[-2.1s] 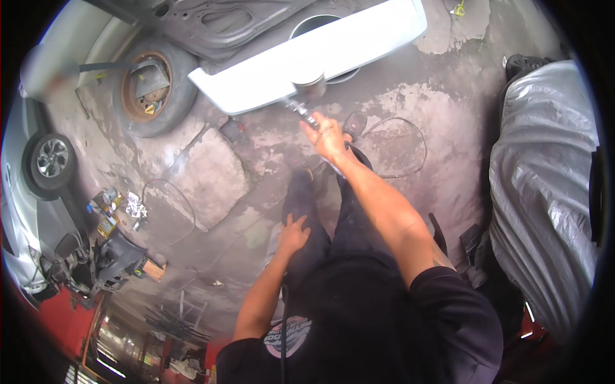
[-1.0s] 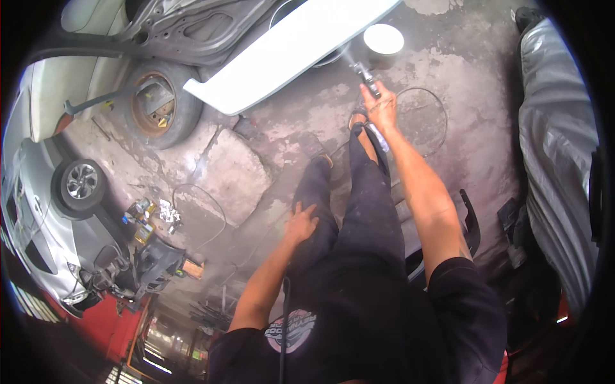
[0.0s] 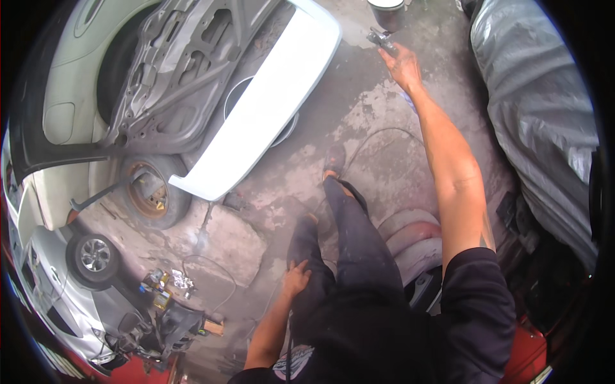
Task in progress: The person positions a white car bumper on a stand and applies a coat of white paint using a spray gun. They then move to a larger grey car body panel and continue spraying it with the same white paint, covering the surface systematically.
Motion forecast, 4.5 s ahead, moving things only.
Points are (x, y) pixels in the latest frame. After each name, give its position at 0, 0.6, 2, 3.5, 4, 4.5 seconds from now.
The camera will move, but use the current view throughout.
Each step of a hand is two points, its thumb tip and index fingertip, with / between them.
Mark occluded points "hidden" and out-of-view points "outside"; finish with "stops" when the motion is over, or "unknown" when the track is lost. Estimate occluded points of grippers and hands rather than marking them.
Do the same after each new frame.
metal paint spray gun with cup and air hose: (385, 31) (325, 9) (389, 3) (249, 223) (351, 74) (264, 163)
left hand: (310, 272)/(305, 260) (319, 264)/(316, 253) (356, 233)/(352, 222) (326, 269)/(316, 255) (331, 273)/(323, 261) (337, 270)/(330, 258)
right hand: (379, 51)/(389, 50) (310, 27)/(318, 33) (383, 13)/(387, 18) (272, 237)/(271, 227) (348, 99)/(361, 94) (275, 185)/(279, 180)

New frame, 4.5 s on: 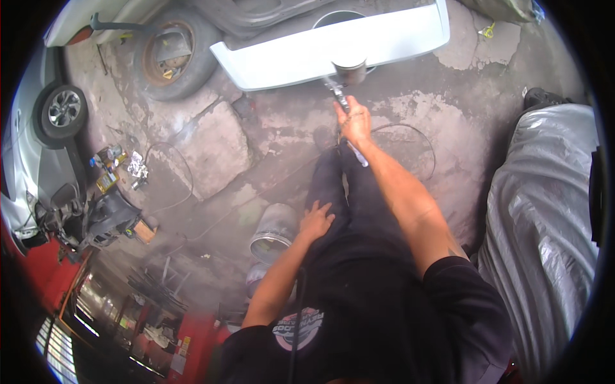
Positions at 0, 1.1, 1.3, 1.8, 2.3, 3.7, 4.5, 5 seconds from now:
metal paint spray gun with cup and air hose: (343, 82) (431, 31) (317, 43) (240, 91) (263, 202) (191, 333) (181, 333) (179, 330)
left hand: (333, 216)/(329, 202) (337, 214)/(334, 202) (339, 217)/(336, 205) (343, 211)/(338, 199) (237, 248)/(206, 240) (190, 347)/(178, 345) (179, 344)/(177, 346) (176, 339)/(179, 342)
right hand: (340, 105)/(344, 103) (409, 44)/(419, 48) (310, 66)/(320, 63) (250, 120)/(257, 102) (290, 212)/(272, 205) (210, 318)/(203, 319) (185, 319)/(184, 322) (177, 317)/(179, 318)

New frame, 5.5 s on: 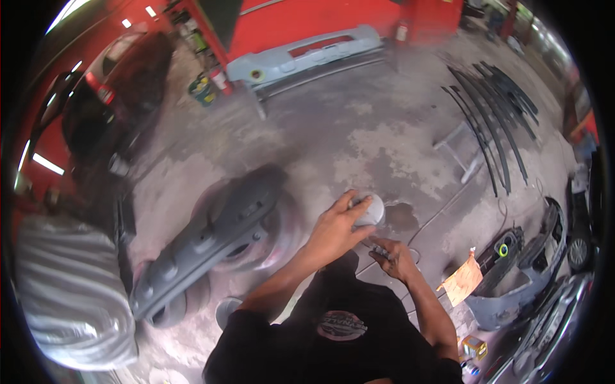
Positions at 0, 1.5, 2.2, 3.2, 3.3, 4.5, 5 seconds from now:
metal paint spray gun with cup and air hose: (369, 228) (383, 39) (371, 43) (362, 36) (369, 42) (385, 42) (393, 34)
left hand: (369, 231)/(367, 201) (337, 96)/(333, 93) (313, 86)/(313, 87) unknown
right hand: (372, 259)/(371, 243) (375, 45)/(377, 48) (361, 41)/(362, 46) (355, 36)/(356, 40) (360, 42)/(361, 46) (386, 45)/(387, 49) (390, 37)/(392, 40)

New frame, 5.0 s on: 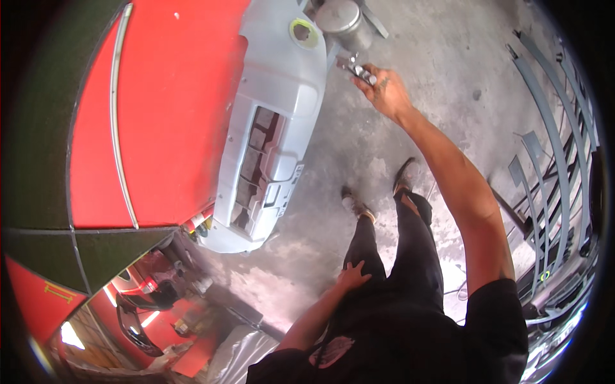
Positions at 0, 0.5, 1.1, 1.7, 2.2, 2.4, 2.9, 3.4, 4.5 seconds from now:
metal paint spray gun with cup and air hose: (350, 50) (315, 42) (250, 9) (235, 5) outside (216, 13) outside outside outside
left hand: (370, 277)/(362, 260) (387, 249)/(379, 229) (364, 200)/(361, 195) (401, 182)/(401, 180) (412, 166)/(409, 167) (414, 164)/(410, 166) (417, 164)/(414, 166) (417, 167)/(413, 167) (412, 158)/(408, 160)
right hand: (355, 84)/(361, 76) (334, 67)/(337, 60) (277, 12)/(277, 0) outside outside (238, 6)/(242, 2) outside outside outside

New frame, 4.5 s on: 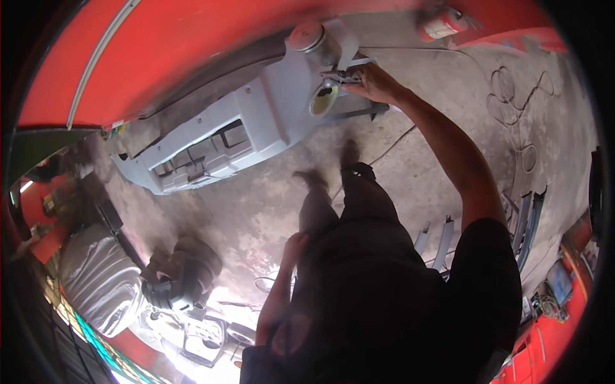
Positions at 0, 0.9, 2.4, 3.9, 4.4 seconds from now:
metal paint spray gun with cup and air hose: (329, 62) (378, 68) (332, 141) (324, 161) (231, 202)
left hand: (306, 238)/(304, 232) (299, 246)/(298, 240) (262, 243)/(262, 236) (254, 281)/(256, 277) (248, 276)/(249, 271)
right hand: (343, 86)/(346, 76) (379, 87)/(383, 84) (320, 163)/(327, 160) (310, 177)/(321, 174) (236, 221)/(241, 213)

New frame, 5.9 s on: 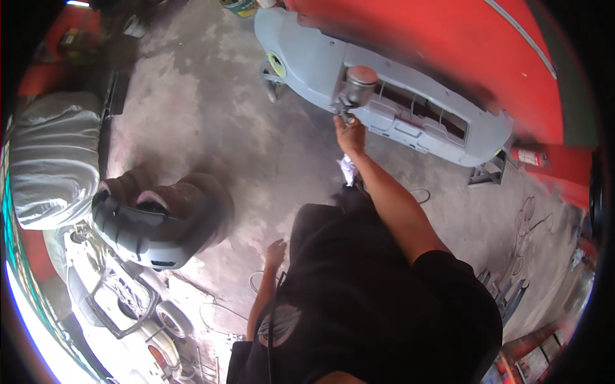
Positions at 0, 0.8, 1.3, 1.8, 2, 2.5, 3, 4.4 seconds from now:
metal paint spray gun with cup and air hose: (352, 99) (360, 124) (283, 71) (280, 74) (272, 69) (234, 17) (258, 32) (274, 108)
left hand: (287, 247)/(287, 242) (191, 176)/(193, 175) (188, 126)/(193, 123) (181, 79)/(186, 78) (180, 70)/(185, 69) (168, 36)/(171, 36) (161, 55)/(167, 55) (173, 40)/(179, 40)
right hand: (338, 119)/(347, 120) (328, 115)/(336, 125) (264, 75)/(271, 83) (258, 72)/(261, 82) (254, 61)/(260, 73) (216, 20)/(226, 31) (243, 30)/(250, 43) (272, 88)/(267, 101)

